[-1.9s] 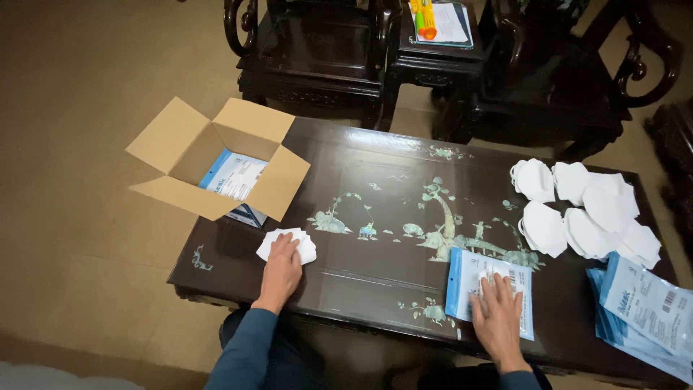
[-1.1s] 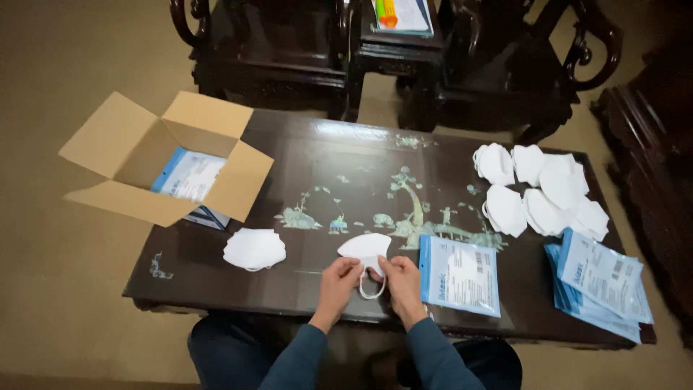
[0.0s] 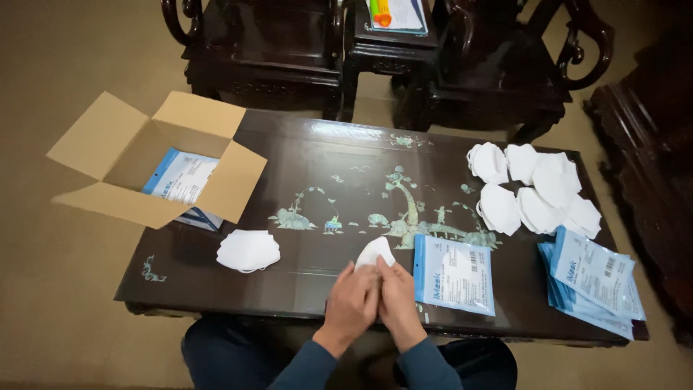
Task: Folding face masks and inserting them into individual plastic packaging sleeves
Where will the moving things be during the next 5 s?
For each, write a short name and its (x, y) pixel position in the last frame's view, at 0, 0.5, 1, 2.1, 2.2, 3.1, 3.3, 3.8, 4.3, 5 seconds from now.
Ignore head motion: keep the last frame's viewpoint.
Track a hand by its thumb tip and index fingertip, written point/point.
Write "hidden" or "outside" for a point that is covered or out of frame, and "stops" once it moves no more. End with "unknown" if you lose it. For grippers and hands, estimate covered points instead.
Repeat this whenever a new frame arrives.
blue and white plastic mask pouch: (454, 274) (454, 274) (455, 274) (413, 269) (412, 272) (391, 275) (388, 276) (392, 280) (390, 281) (385, 283)
white folded face mask: (375, 258) (363, 277) (376, 278) (385, 274) (386, 273) hidden hidden hidden hidden hidden
left hand: (373, 284)/(380, 275) (358, 266)/(365, 268) (372, 268)/(377, 265) (385, 268)/(401, 272) (389, 267)/(404, 271) (374, 266)/(353, 284) (371, 269)/(349, 280) (380, 275)/(381, 276) (375, 277)/(353, 288) (370, 279)/(365, 272)
right hand: (378, 258)/(387, 277) (415, 262)/(419, 255) (427, 275)/(428, 278) (397, 287)/(396, 287) (393, 290)/(394, 287) (422, 273)/(413, 273) (420, 273)/(408, 275) (410, 281)/(409, 273) (409, 272)/(403, 273) (399, 287)/(400, 278)

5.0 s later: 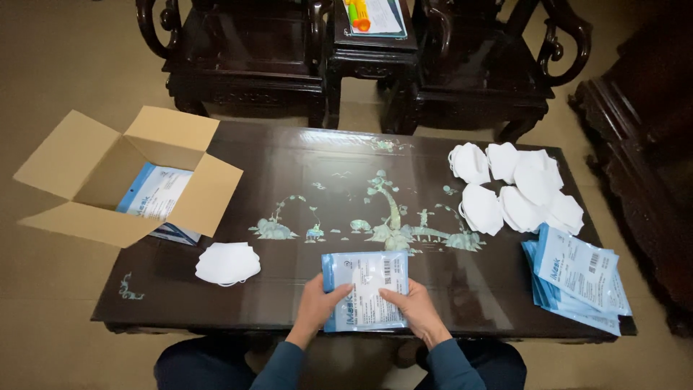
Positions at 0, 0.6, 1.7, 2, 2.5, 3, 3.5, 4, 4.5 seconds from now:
blue and white plastic mask pouch: (366, 290) (364, 295) (405, 266) (422, 265) stops
white folded face mask: (227, 262) (227, 262) (227, 262) (227, 262) (229, 261) (307, 268) (338, 253) (337, 264) (335, 269)
left hand: (350, 287)/(346, 280) (349, 288)/(345, 273) (280, 265)/(269, 252) (252, 278)/(237, 259) (238, 269)/(240, 264) (303, 254)/(302, 240) (336, 271)/(331, 260) (330, 278)/(331, 271) (328, 268)/(331, 268)
right hand: (381, 293)/(382, 284) (385, 286)/(379, 281) (393, 276)/(401, 253) (412, 278)/(418, 254) (409, 281)/(414, 258) (335, 276)/(337, 247) (350, 264)/(356, 260) (349, 276)/(348, 271) (362, 263)/(364, 250)

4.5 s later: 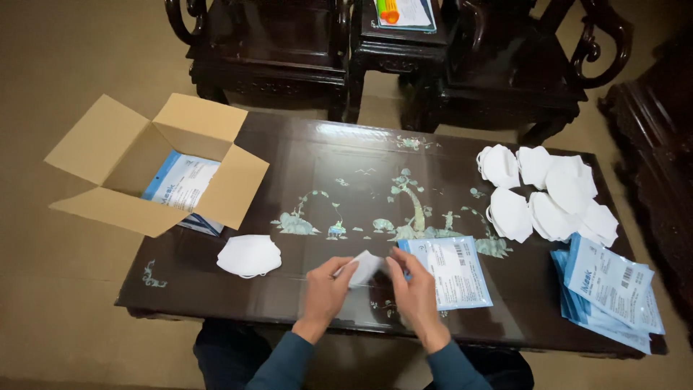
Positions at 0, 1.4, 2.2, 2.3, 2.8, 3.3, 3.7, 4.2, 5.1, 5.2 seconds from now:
blue and white plastic mask pouch: (445, 273) (432, 273) (423, 271) (419, 269) (395, 276) (385, 278) stops
white folded face mask: (363, 268) (383, 279) (386, 277) (384, 277) hidden hidden hidden hidden hidden hidden
left hand: (354, 266)/(356, 265) (380, 273)/(384, 280) (385, 277)/(398, 275) (385, 277)/(397, 277) (384, 274)/(394, 276) (370, 270)/(370, 282) (375, 279)/(376, 284) (370, 275)/(347, 286) (368, 275)/(336, 251) (369, 275)/(333, 251)
right hand: (391, 264)/(392, 250) (408, 283)/(410, 279) (400, 284)/(402, 285) (398, 286)/(400, 288) (395, 291)/(401, 286) (410, 278)/(406, 271) (407, 282)/(407, 272) (401, 285)/(403, 276) stops

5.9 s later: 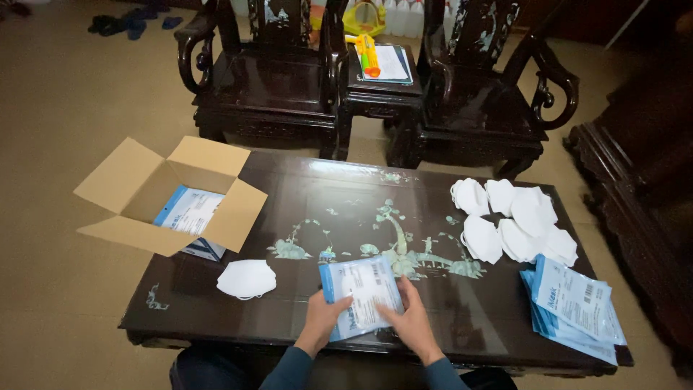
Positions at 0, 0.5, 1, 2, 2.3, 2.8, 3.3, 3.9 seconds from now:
blue and white plastic mask pouch: (362, 296) (374, 289) (375, 283) (419, 282) stops
white folded face mask: (246, 277) (246, 277) (246, 277) (248, 275) (281, 273) (353, 279) (347, 285) (350, 304)
left hand: (350, 298)/(347, 294) (360, 291)/(357, 282) (340, 302)/(338, 285) (261, 287)/(264, 279) (269, 273)/(278, 260) (341, 279)/(323, 269) (344, 304)/(339, 284) (348, 298)/(346, 290)
right hand: (379, 306)/(403, 277) (383, 299)/(383, 285) (367, 327)/(371, 287) (409, 300)/(408, 282) (391, 296)/(399, 271) (356, 287)/(363, 287) (354, 304)/(357, 285) (356, 297)/(355, 294)

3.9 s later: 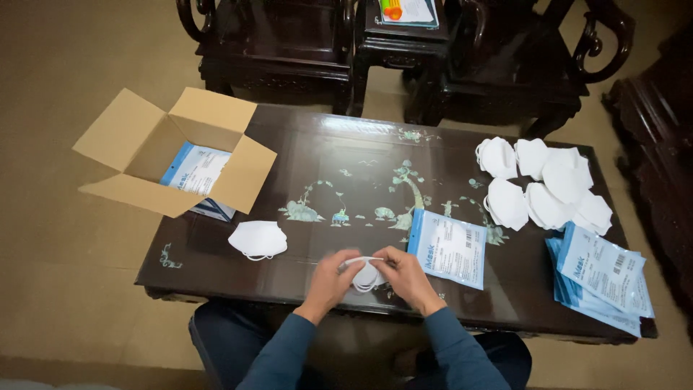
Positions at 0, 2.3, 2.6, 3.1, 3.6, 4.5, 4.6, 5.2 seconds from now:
blue and white plastic mask pouch: (447, 248) (472, 238) (436, 249) (413, 252) (403, 258) (382, 263) stops
white folded face mask: (365, 271) (382, 255) (380, 269) (376, 273) (369, 268) hidden hidden hidden
left hand: (363, 265)/(360, 256) (375, 261)/(373, 260) (374, 256)/(383, 259) (368, 263)/(375, 264) (368, 261)/(379, 262) (373, 258)/(374, 252) (371, 256)/(371, 249) (372, 266)/(369, 258)
right hand: (370, 264)/(370, 261) (435, 256)/(442, 239) (417, 267)/(420, 259) (404, 267)/(404, 268) (386, 273)/(387, 274) (405, 269)/(401, 261) (399, 269)/(397, 262) (397, 269)/(396, 259)

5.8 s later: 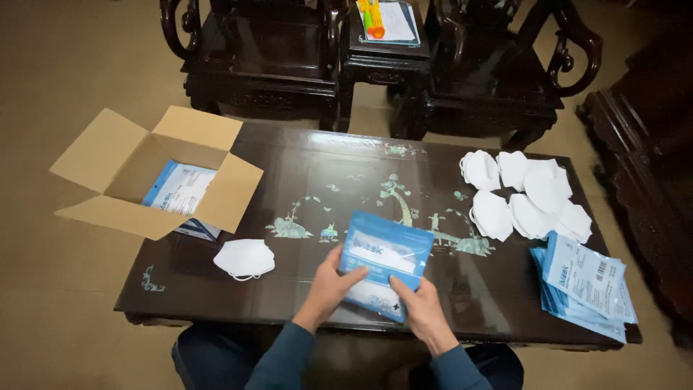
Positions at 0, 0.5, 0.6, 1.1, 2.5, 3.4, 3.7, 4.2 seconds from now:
blue and white plastic mask pouch: (383, 265) (379, 269) (379, 269) (389, 269) (423, 268) stops
white folded face mask: (244, 257) (244, 257) (244, 257) (244, 257) (244, 262) (342, 262) (343, 260) (339, 269)
left hand: (364, 269)/(355, 256) (330, 266)/(324, 250) (337, 270)/(334, 253) (347, 282)/(343, 258) (259, 272)/(260, 261) (326, 249)/(311, 241) (341, 274)/(336, 262) (344, 285)/(339, 267)
right hand: (391, 279)/(389, 277) (386, 304)/(380, 271) (375, 309)/(379, 270) (385, 281)/(389, 257) (411, 279)/(416, 259) (355, 273)/(365, 266) (356, 277)/(365, 269) (354, 285)/(356, 263)

